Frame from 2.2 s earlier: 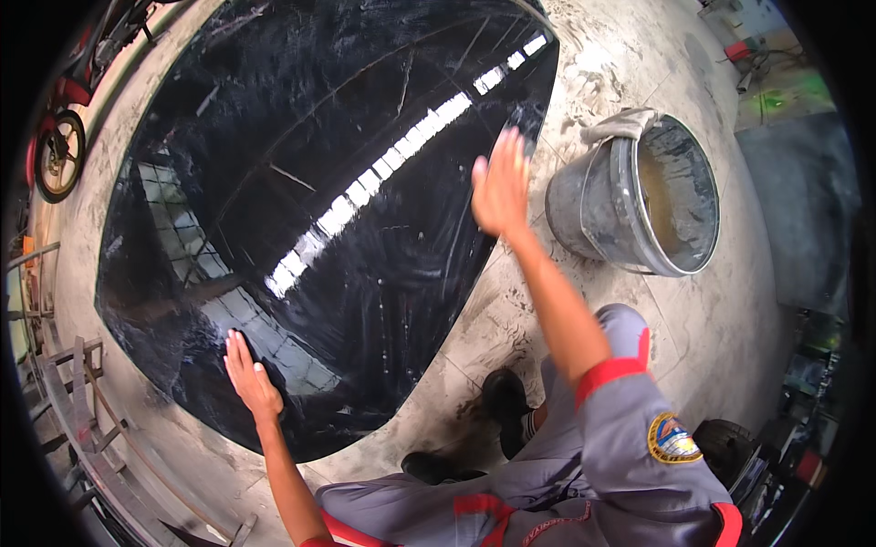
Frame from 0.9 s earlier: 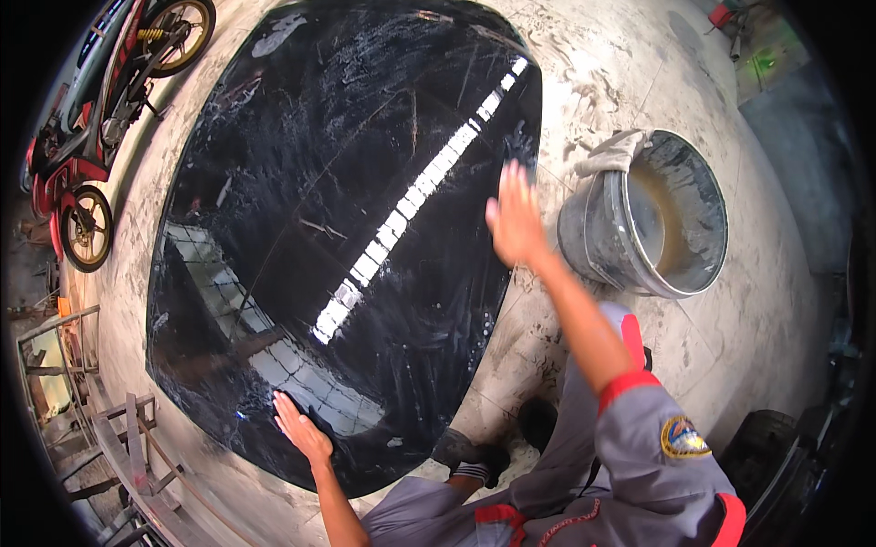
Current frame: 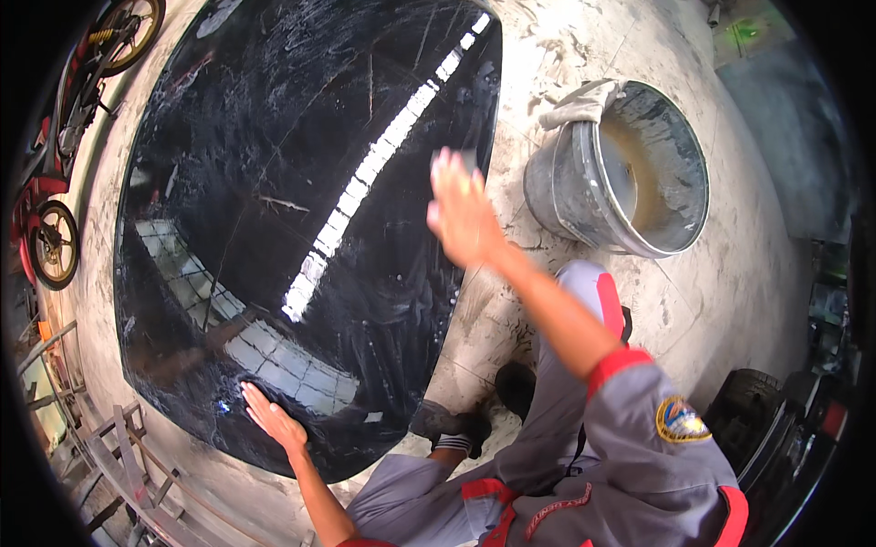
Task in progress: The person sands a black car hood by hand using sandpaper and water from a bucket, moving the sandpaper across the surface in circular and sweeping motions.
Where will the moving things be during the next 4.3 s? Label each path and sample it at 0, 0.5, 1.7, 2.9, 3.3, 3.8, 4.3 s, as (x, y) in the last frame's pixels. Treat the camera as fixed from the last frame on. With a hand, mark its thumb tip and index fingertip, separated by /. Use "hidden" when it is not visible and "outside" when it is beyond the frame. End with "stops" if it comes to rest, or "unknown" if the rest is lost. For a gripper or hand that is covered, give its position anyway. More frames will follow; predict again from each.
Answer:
grey sandpaper sheet: (461, 167) (455, 140) (435, 152) (411, 327) (424, 268) (391, 302) (371, 312)
right hand: (431, 208)/(440, 163) (427, 178)/(437, 135) (404, 193)/(414, 147) (400, 376)/(395, 332) (405, 324)/(401, 276) (410, 356)/(379, 320) (394, 366)/(359, 334)

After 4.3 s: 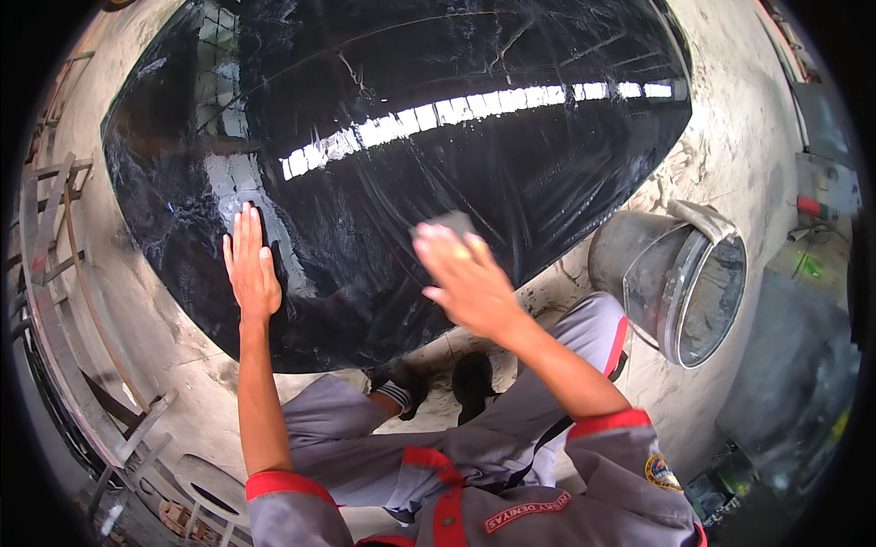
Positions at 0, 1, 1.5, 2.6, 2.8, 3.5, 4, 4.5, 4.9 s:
grey sandpaper sheet: (449, 230) (490, 218) (504, 155) hidden hidden (693, 292) (708, 305) (744, 289) (649, 152)
grey plastic bucket: (669, 283) (669, 283) (669, 283) (669, 283) (669, 283) (669, 283) (683, 268) (703, 244) (704, 248)
left hand: (264, 246)/(253, 208) (262, 246)/(249, 210) (259, 247)/(247, 211) (279, 311)/(247, 300) (313, 322)/(275, 309) (487, 227)/(465, 178) (520, 276)/(533, 217) (527, 274)/(531, 220) (486, 255)/(451, 209)
right hand: (428, 294)/(422, 242) (453, 274)/(467, 220) (468, 202)/(482, 151) (639, 256)/(638, 253) (643, 252)/(642, 249) (704, 293)/(698, 278) (712, 324)/(716, 308) (747, 303)/(755, 289) (635, 170)/(657, 142)

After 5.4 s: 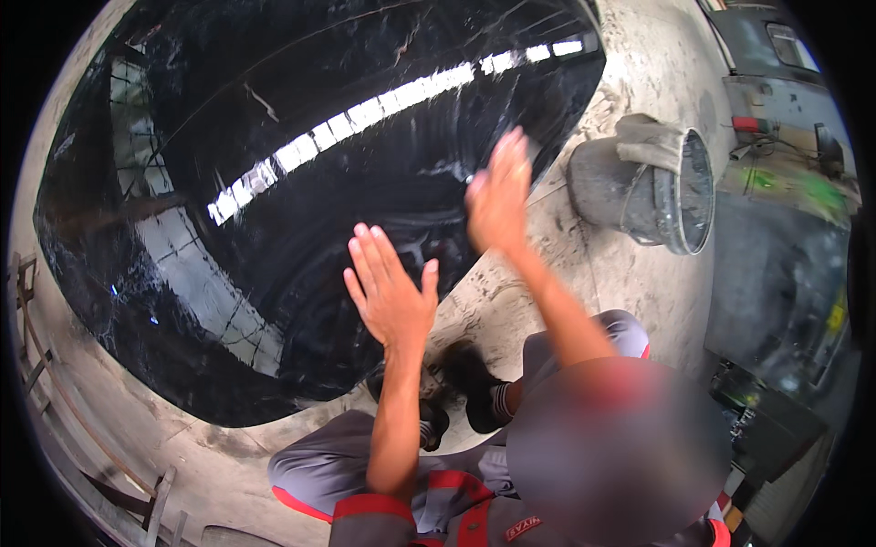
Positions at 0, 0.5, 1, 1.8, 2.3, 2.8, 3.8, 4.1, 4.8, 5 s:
grey sandpaper sheet: (520, 149) (531, 146) (530, 164) (528, 44) (436, 39) (489, 55) (552, 86) (523, 32) (423, 135) (357, 226)
left hand: (429, 261)/(372, 229) (412, 261)/(359, 234) (396, 263)/(352, 235) (282, 278)/(251, 247) (269, 271)/(236, 241) stops
right hand: (476, 175)/(507, 137) (485, 177)/(514, 136) (483, 191)/(515, 153) (475, 76)/(499, 42) (391, 92)/(408, 44) (435, 109)/(449, 62) (509, 106)/(531, 74) (479, 60)/(496, 26) (405, 197)/(401, 142) (364, 300)/(337, 252)

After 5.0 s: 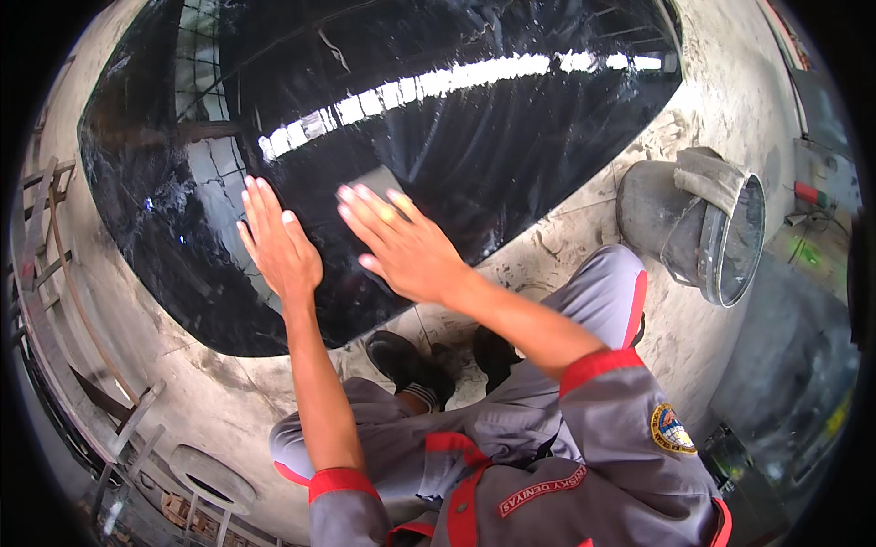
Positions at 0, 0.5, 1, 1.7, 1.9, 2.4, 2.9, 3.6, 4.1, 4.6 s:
grey sandpaper sheet: (376, 191) (618, 49) (554, 141) (551, 160) (610, 73) (650, 79) (670, 83) (661, 82) (615, 131) (670, 82)
left hand: (285, 211)/(260, 176) (282, 214)/(259, 178) (285, 207)/(259, 176) (270, 219)/(244, 189) (278, 215)/(254, 183) (274, 217)/(249, 184) (278, 217)/(251, 186) (271, 223)/(237, 196) unknown
right hand: (369, 265)/(352, 213) (584, 55)/(601, 28) (509, 172)/(536, 128) (514, 184)/(538, 139) (568, 98)/(589, 66) (609, 81)/(632, 65) (639, 75)/(659, 69) (628, 76)/(650, 71) (578, 140)/(601, 114) (639, 71)/(658, 69)

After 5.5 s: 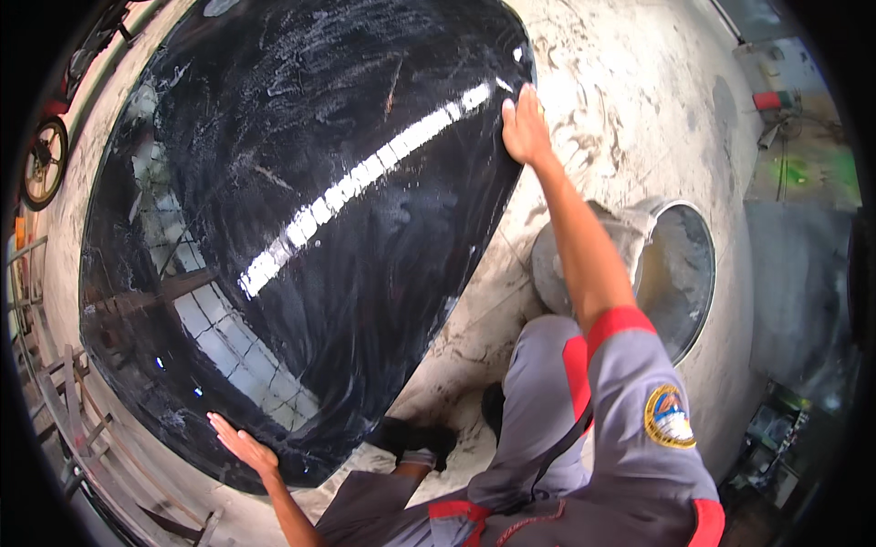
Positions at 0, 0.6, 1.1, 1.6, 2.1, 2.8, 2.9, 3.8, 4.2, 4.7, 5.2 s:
grey sandpaper sheet: (491, 131) (477, 128) (454, 138) (433, 145) (422, 160) (400, 156) (401, 112) (478, 151) (410, 212) (400, 264) (398, 233)
right hand: (502, 108)/(524, 88) (442, 156)/(461, 117) (423, 164)/(439, 122) (406, 177)/(416, 132) (394, 196)/(401, 149) (370, 217)/(368, 166) (366, 165)/(372, 116) (428, 193)/(447, 151) (390, 252)/(393, 203) (382, 311)/(377, 267) (371, 293)/(367, 246)

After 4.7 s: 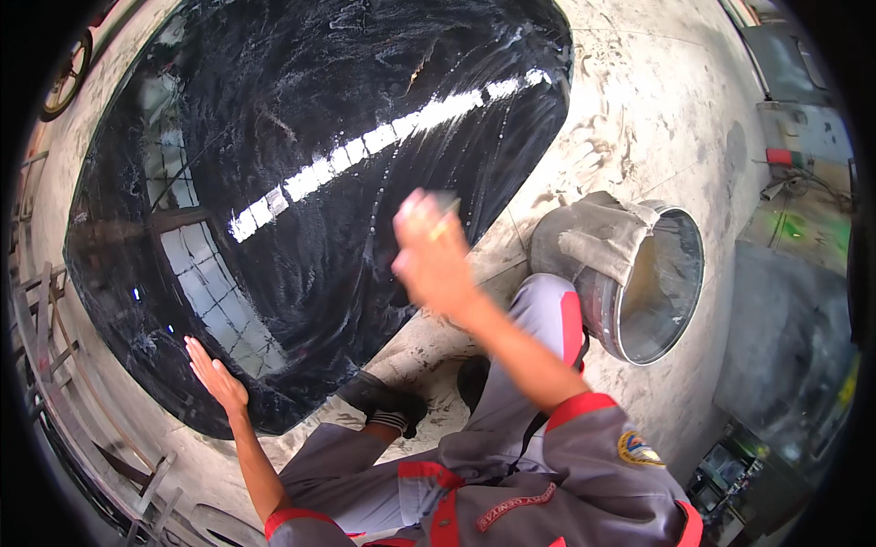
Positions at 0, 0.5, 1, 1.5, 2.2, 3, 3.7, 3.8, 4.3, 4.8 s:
grey sandpaper sheet: (437, 209) (443, 180) (371, 229) (365, 214) (438, 129) (311, 300) (296, 233) (286, 241) (303, 287) (678, 275)
right hand: (410, 249)/(418, 204) (404, 229)/(413, 182) (345, 268)/(351, 222) (341, 253)/(340, 206) (394, 169)/(410, 128) (242, 379)/(216, 353) (336, 290)/(306, 284) (338, 292)/(305, 290) (341, 327)/(328, 268) (690, 275)/(696, 267)

